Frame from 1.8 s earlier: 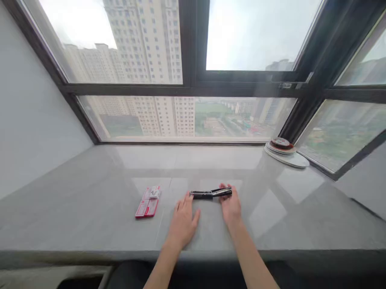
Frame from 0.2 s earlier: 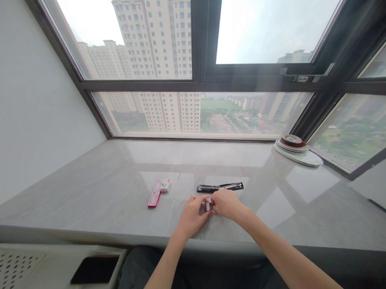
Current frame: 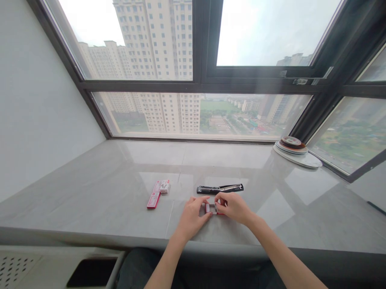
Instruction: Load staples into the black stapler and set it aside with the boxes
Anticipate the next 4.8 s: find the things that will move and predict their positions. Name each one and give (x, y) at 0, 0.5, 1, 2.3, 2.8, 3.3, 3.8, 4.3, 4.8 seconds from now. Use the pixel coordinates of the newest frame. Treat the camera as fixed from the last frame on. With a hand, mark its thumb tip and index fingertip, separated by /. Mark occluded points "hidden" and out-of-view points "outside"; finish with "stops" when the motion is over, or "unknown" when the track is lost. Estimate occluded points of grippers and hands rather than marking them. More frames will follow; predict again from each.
black stapler: (220, 189) (220, 189) (220, 189) (223, 199) (210, 199) (229, 197) (221, 206) stops
pink staple box: (212, 208) (216, 210) (216, 210) (219, 213) (219, 213) (215, 211) (215, 212) stops
pink staple box: (153, 201) (153, 201) (153, 201) (153, 201) (153, 201) (153, 201) (153, 201) (156, 199) (176, 209)
left hand: (210, 214)/(211, 198) (209, 206)/(210, 204) (207, 196)/(203, 190) (209, 206)/(207, 199) (207, 206)/(206, 198) (207, 220)/(222, 208) (216, 224)/(219, 202) (161, 199)/(155, 193) (174, 218)/(179, 202)
right hand: (218, 204)/(217, 205) (223, 216)/(222, 209) (216, 204)/(213, 202) (234, 191)/(232, 189) (214, 202)/(212, 199) (230, 193)/(229, 192) (222, 203)/(220, 200) stops

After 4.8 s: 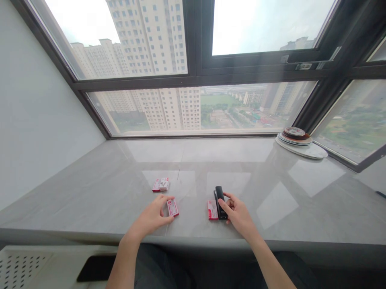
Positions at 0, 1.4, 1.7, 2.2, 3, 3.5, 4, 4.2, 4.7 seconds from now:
black stapler: (221, 202) (221, 204) (220, 203) (222, 203) (221, 203) (227, 199) (284, 191) (291, 191) (290, 191)
pink staple box: (173, 208) (213, 212) (213, 212) hidden hidden hidden hidden hidden hidden
pink staple box: (157, 185) (165, 205) (211, 206) (216, 208) (213, 208) (220, 205) (281, 197) (288, 197) (283, 196)
small white patterned box: (164, 184) (164, 184) (164, 184) (164, 184) (210, 192) (216, 190) (270, 182) (276, 181) (273, 183)
left hand: (173, 216)/(177, 200) (169, 211)/(169, 200) (213, 216)/(214, 199) (226, 228)/(219, 199) (206, 187)/(207, 188) (215, 190)/(212, 185) (275, 183)/(266, 177) (281, 180)/(269, 175) (227, 193)/(230, 184)
right hand: (222, 201)/(222, 195) (223, 201)/(222, 197) (222, 202)/(222, 198) (228, 201)/(225, 197) (218, 223)/(217, 206) (227, 218)/(222, 205) (286, 209)/(282, 203) (292, 209)/(286, 202) (253, 203)/(249, 189)

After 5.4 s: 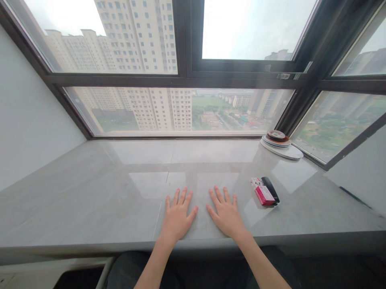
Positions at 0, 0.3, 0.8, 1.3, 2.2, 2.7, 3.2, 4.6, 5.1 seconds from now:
black stapler: (271, 190) (271, 190) (271, 190) (271, 190) (271, 190) (271, 190) (252, 190) (221, 199) (219, 199)
pink staple box: (202, 220) (202, 220) (202, 220) (202, 220) (202, 220) (202, 220) (202, 220) (202, 220) (188, 201)
pink staple box: (265, 194) (265, 194) (265, 194) (265, 194) (265, 194) (255, 195) (246, 195) (154, 190) (154, 190)
small white patterned box: (256, 182) (256, 182) (256, 182) (256, 182) (256, 182) (249, 183) (240, 183) (186, 182) (186, 182)

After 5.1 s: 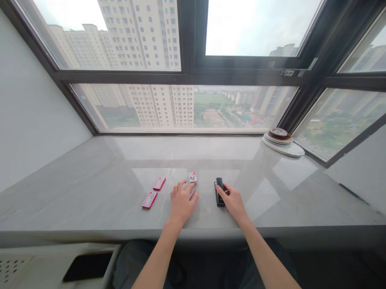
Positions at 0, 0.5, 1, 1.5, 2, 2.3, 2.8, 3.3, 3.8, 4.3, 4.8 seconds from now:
black stapler: (220, 192) (205, 192) (212, 189) (212, 189) (212, 189) (212, 189) (212, 189) (212, 189) (212, 189) (213, 189) (199, 189)
pink staple box: (191, 193) (203, 208) (203, 208) (200, 206) (203, 206) (206, 205) (198, 205) (195, 204) (205, 205) stops
left hand: (195, 193)/(195, 184) (206, 215)/(207, 200) (197, 212)/(199, 197) (197, 214)/(197, 205) (195, 213)/(197, 205) (195, 213)/(197, 201) (195, 213)/(197, 201) (195, 212)/(196, 199) (191, 202)/(191, 209) (200, 201)/(201, 194) (207, 204)/(203, 201)
right hand: (219, 187)/(219, 186) (205, 193)/(200, 187) (228, 179)/(222, 177) (206, 201)/(208, 206) (210, 203)/(213, 209) (214, 196)/(214, 195) (200, 192)/(199, 194) (195, 202)/(196, 204) (218, 202)/(221, 209) (230, 188)/(229, 182) (199, 193)/(201, 189)

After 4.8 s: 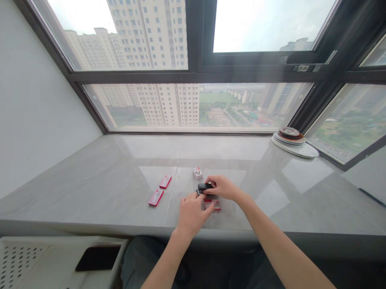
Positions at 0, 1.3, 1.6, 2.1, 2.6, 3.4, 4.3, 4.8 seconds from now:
black stapler: (206, 188) (222, 189) (220, 189) (188, 193) (189, 192) (165, 187) stops
small white patterned box: (198, 173) (198, 172) (199, 176) (180, 184) (181, 183) (160, 178) stops
left hand: (214, 204)/(210, 200) (197, 182)/(192, 169) (201, 184)/(201, 174) (181, 194)/(184, 183) (181, 192)/(182, 180) (161, 185)/(164, 177) (204, 202)/(203, 187) (205, 203)/(204, 187)
right hand: (205, 192)/(208, 188) (220, 185)/(227, 195) (220, 186)/(217, 191) (186, 191)/(184, 193) (189, 191)/(187, 190) (166, 188)/(164, 183) (222, 200)/(220, 187) (219, 202)/(219, 187)

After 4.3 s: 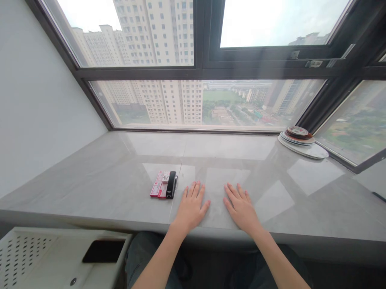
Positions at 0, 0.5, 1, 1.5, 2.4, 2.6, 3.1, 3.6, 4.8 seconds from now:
black stapler: (171, 185) (171, 185) (171, 185) (171, 185) (171, 185) (171, 185) (171, 185) (171, 185) (197, 181)

